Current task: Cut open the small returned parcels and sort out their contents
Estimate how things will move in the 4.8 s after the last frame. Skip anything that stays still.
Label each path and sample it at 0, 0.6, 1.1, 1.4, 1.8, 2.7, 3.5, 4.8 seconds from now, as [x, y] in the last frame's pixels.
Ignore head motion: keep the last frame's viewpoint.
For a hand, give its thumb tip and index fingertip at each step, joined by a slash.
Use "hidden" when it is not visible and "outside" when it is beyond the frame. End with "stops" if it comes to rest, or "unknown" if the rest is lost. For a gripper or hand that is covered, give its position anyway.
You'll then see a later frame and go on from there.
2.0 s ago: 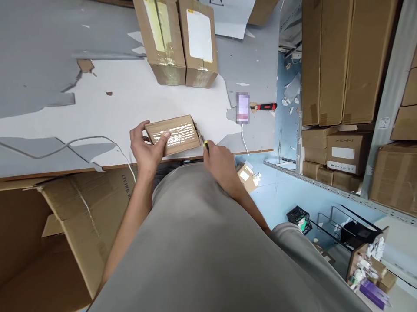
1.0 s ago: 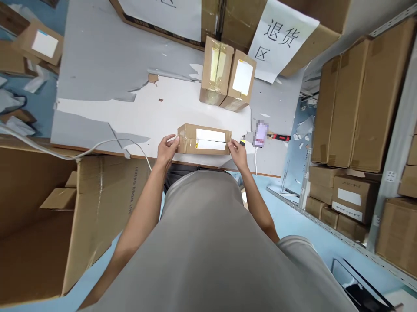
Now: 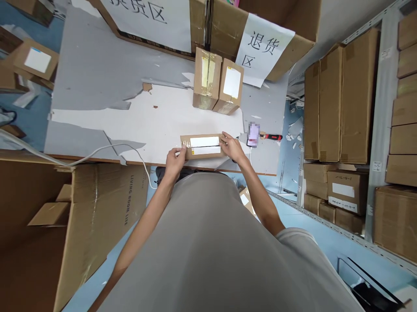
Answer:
small cardboard parcel with slit white label: [203, 146] [200, 145] [200, 141] [199, 141] [206, 146] [204, 161] [204, 161] [198, 142]
flat pink card packet: hidden hidden hidden hidden [194, 142] [198, 141] [206, 146] hidden
translucent white wrapping sleeve: hidden [201, 147] [208, 144] [205, 143] [193, 144] [197, 118] [205, 135] [198, 140]
left hand: [187, 144]/[184, 152] [188, 155]/[181, 143] [210, 146]/[206, 145] [203, 145]/[198, 145] [183, 140]/[179, 145] [184, 147]/[179, 140] [176, 148]/[179, 150] [173, 142]/[169, 126]
right hand: [220, 144]/[216, 140] [220, 128]/[219, 129] [221, 129]/[221, 126] [220, 129]/[220, 127] [220, 135]/[221, 134] [215, 136]/[221, 134] [223, 151]/[224, 150] [198, 151]/[194, 152]

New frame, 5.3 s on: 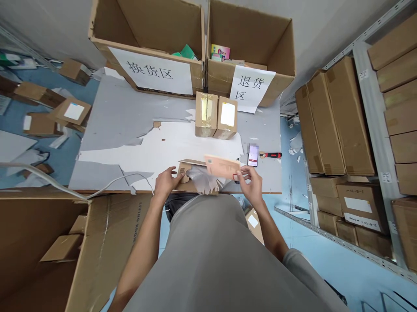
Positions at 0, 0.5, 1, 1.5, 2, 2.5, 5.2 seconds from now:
small cardboard parcel with slit white label: [197, 178] [201, 164] [217, 177] [217, 177] [217, 177] [217, 177] [208, 208]
flat pink card packet: [222, 167] [226, 165] [210, 148] [205, 135] [210, 142] [210, 145] hidden
translucent white wrapping sleeve: [204, 180] [204, 180] [204, 180] [204, 180] hidden hidden [205, 192]
left hand: [183, 172]/[178, 168] [181, 163]/[177, 162] [198, 157]/[197, 155] [196, 156]/[195, 154] [203, 162]/[194, 142] [201, 155]/[200, 151] unknown
right hand: [237, 171]/[237, 171] [237, 166]/[238, 167] [233, 137]/[229, 134] [216, 145]/[214, 139] [223, 152]/[223, 142] [221, 153]/[220, 142] [221, 214]/[219, 211]

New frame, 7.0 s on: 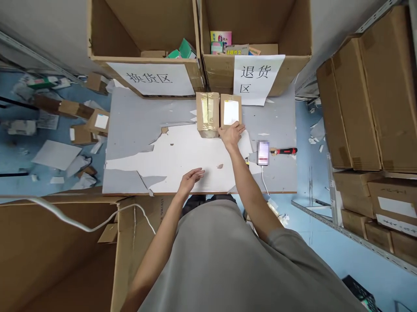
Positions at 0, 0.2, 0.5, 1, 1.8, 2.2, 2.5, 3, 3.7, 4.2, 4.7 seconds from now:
small taped cardboard parcel with white label: [231, 114] [235, 118] [242, 143] [196, 173] [202, 166] [201, 169] [201, 169] [199, 169] [199, 177] [210, 175] [191, 173]
left hand: [202, 172]/[202, 169] [202, 168]/[203, 165] [191, 168]/[191, 164] unknown
right hand: [220, 128]/[233, 121] [227, 134]/[240, 125] [238, 164]/[250, 152] [210, 188]/[205, 172] [214, 176]/[221, 167] [218, 173]/[218, 174] [219, 181]/[219, 180] [216, 171]/[218, 171] [216, 176]/[220, 175] [233, 172]/[233, 174] [202, 175]/[204, 174]

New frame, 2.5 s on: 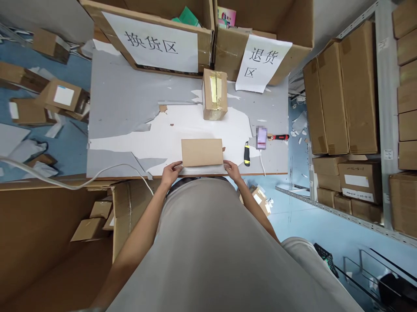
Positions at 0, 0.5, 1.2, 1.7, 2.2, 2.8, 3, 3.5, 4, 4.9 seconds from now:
small taped cardboard parcel with white label: [202, 153] [202, 151] [203, 158] [216, 155] [195, 154] [192, 154] [200, 154] [205, 153] stops
small cardboard parcel with yellow tape: [215, 94] [215, 94] [215, 94] [215, 94] [215, 94] [215, 94] [215, 94] [215, 94] [211, 95] [230, 94]
left hand: [184, 165]/[183, 163] [182, 150]/[179, 149] [184, 156]/[183, 156] [211, 164]/[212, 157] [174, 155]/[173, 156] [174, 156]/[170, 156] [183, 155]/[180, 154] [189, 151]/[185, 148] [213, 112]/[206, 105] [191, 141]/[185, 136]
right hand: [222, 163]/[221, 162] [223, 151]/[223, 153] [222, 157]/[223, 157] [237, 153]/[235, 156] [209, 154]/[209, 155] [207, 154]/[208, 154] [220, 154]/[219, 154] [225, 149]/[227, 149] unknown

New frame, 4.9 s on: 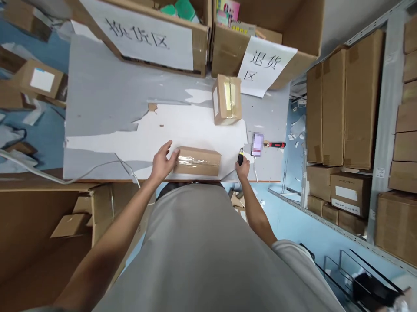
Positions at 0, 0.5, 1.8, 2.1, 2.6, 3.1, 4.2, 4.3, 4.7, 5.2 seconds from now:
small taped cardboard parcel with white label: [197, 161] [200, 162] [200, 158] [202, 159] [197, 159] [187, 161] [203, 160] stops
black and yellow utility knife: [240, 158] [227, 158] [194, 163] [228, 168] [227, 165] [218, 164] [203, 170] [194, 173] [188, 172] [185, 169]
left hand: [180, 149]/[175, 141] [181, 164]/[183, 157] [183, 163]/[184, 156] [182, 162]/[183, 155] [178, 161]/[179, 154] [163, 161]/[161, 155] [188, 157]/[185, 153] stops
right hand: [237, 163]/[241, 157] [224, 156]/[222, 154] [201, 163]/[199, 161] [231, 168]/[228, 166] [225, 166]/[223, 163] [216, 158]/[213, 159] [201, 169]/[203, 160] [192, 173]/[195, 163] [187, 173]/[190, 164] [186, 173]/[189, 166]

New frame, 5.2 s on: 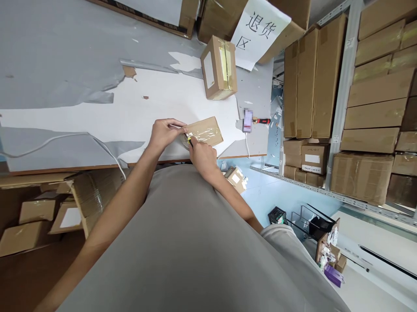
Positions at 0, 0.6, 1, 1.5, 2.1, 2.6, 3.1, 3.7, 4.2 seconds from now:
small taped cardboard parcel with white label: [203, 134] [203, 136] [202, 136] [200, 133] [198, 132] [201, 133] [201, 132] [195, 134] [176, 144]
black and yellow utility knife: [191, 141] [194, 151] [196, 156] [225, 140] [219, 134] [222, 138] [222, 139] [229, 145] hidden
left hand: [190, 130]/[186, 126] [186, 131]/[186, 128] [184, 131]/[184, 128] [214, 139]/[218, 133] [214, 137]/[217, 133] [216, 137]/[219, 133] [215, 137]/[219, 133] [209, 140]/[213, 134] [165, 153]/[164, 148]
right hand: [192, 146]/[191, 141] [199, 155]/[196, 156] [200, 159]/[199, 159] [226, 143]/[224, 134] [222, 138]/[219, 128] [225, 143]/[222, 138] [224, 143]/[222, 134] [228, 147]/[225, 141] unknown

